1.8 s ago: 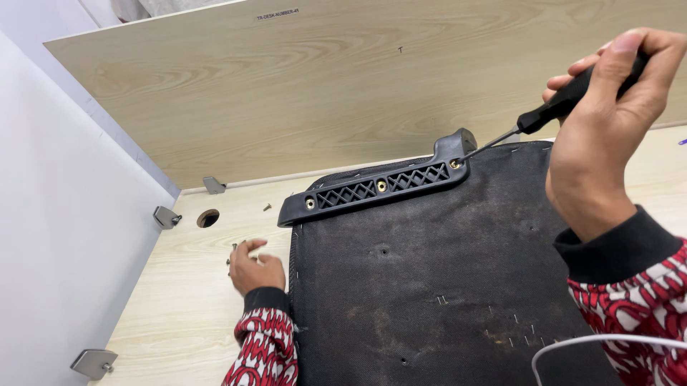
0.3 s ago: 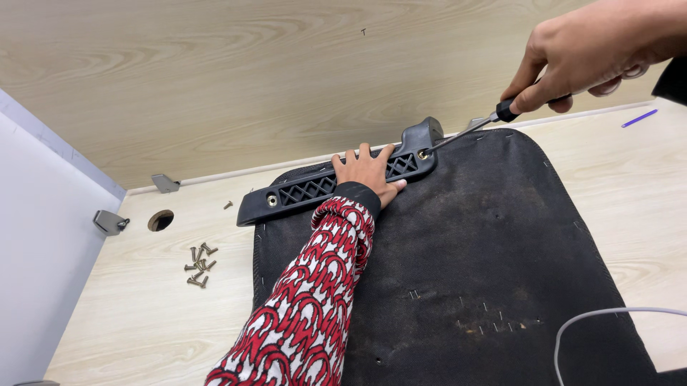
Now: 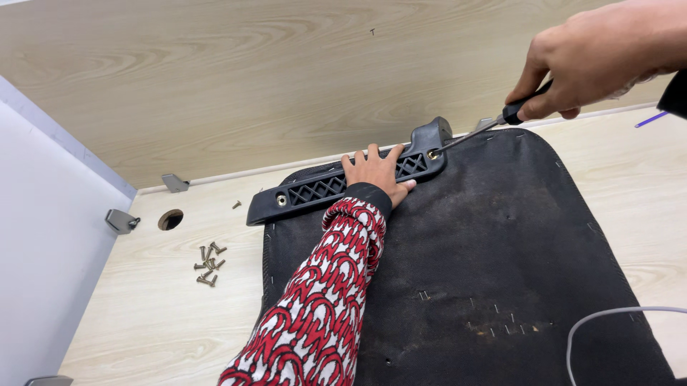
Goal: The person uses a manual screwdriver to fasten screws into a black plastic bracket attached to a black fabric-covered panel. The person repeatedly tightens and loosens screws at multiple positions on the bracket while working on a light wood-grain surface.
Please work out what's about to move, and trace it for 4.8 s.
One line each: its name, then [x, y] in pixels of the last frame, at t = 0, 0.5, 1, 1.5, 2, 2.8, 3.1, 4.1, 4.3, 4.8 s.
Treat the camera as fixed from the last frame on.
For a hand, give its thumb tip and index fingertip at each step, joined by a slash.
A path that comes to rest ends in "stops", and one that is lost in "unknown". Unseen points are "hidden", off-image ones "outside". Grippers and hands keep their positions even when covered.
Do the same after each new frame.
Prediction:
black-handled screwdriver: [522, 107] [549, 123] [528, 122] [515, 111] [529, 131] [513, 242] [513, 239] [519, 238] stops
left hand: [414, 184]/[399, 147] [409, 196]/[373, 159] [415, 193]/[374, 156] [417, 195]/[375, 155] [436, 183]/[421, 131] [430, 151]/[438, 144] [432, 145]/[441, 144] [428, 141]/[437, 145] [431, 141]/[437, 144] [434, 164]/[438, 159]
right hand: [530, 118]/[538, 106] [552, 104]/[595, 127] [535, 114]/[544, 109] [526, 114]/[536, 97] [547, 139]/[557, 122] [516, 251]/[502, 272] [516, 251]/[503, 271] stops

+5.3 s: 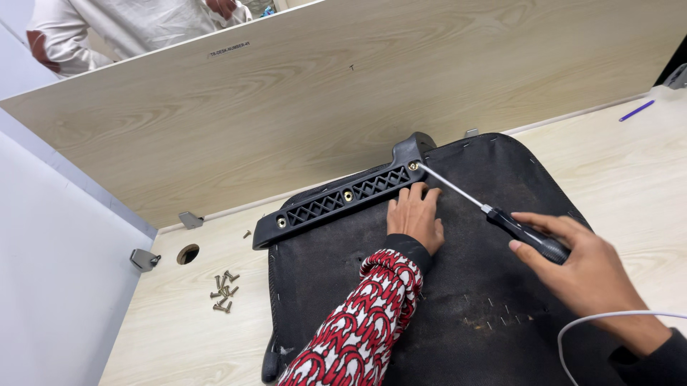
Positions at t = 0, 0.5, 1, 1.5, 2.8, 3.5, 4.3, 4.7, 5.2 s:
black-handled screwdriver: [494, 214] [499, 190] [506, 188] [503, 198] [508, 171] [493, 119] [486, 115] [472, 115] [471, 118]
left hand: [438, 223]/[437, 191] [408, 191]/[360, 164] [408, 196]/[361, 173] [409, 196]/[362, 175] [408, 192]/[360, 179] stops
right hand: [514, 247]/[520, 224] [530, 205]/[540, 205] [542, 186]/[553, 202] [522, 217]/[532, 210] [517, 172]/[529, 183] [511, 83]/[522, 80] [514, 71]/[553, 59] [463, 100]/[525, 51] [464, 98]/[522, 60]

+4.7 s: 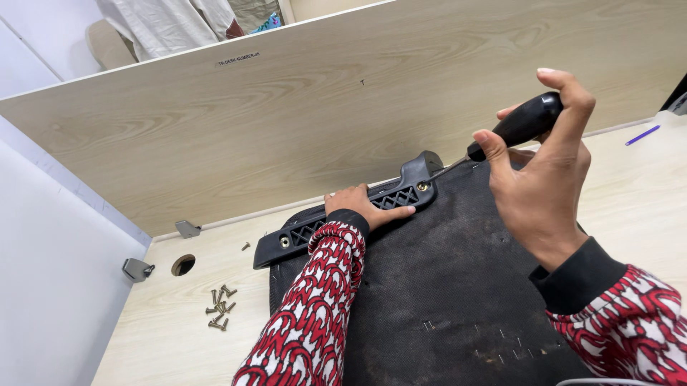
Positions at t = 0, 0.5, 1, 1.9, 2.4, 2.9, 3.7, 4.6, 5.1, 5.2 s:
black-handled screwdriver: [485, 146] [484, 149] [478, 130] [479, 129] [486, 140] [472, 135] [462, 132] [467, 120] [481, 122] [480, 116]
left hand: [413, 215]/[362, 200] [413, 217]/[363, 203] [414, 217]/[364, 202] [414, 216]/[363, 200] [414, 216]/[364, 203] [414, 215]/[363, 199] [411, 217]/[363, 197] [412, 215]/[363, 186] stops
right hand: [476, 130]/[542, 86] [477, 128]/[538, 95] [474, 102]/[513, 68] [481, 101]/[518, 76] [488, 103]/[527, 87] [465, 104]/[503, 88] [452, 103]/[485, 85] [459, 89]/[492, 60] [507, 116]/[514, 81] [505, 116]/[500, 86]

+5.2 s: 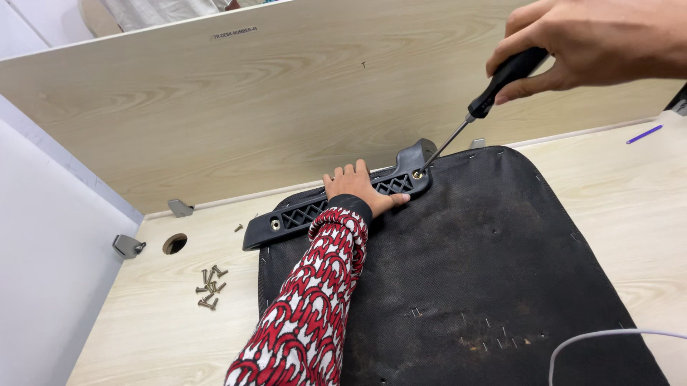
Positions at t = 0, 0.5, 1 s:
black-handled screwdriver: [483, 103] [486, 95] [521, 138]
right hand: [509, 104]/[505, 72] [498, 90]/[510, 64] [538, 132]/[564, 117]

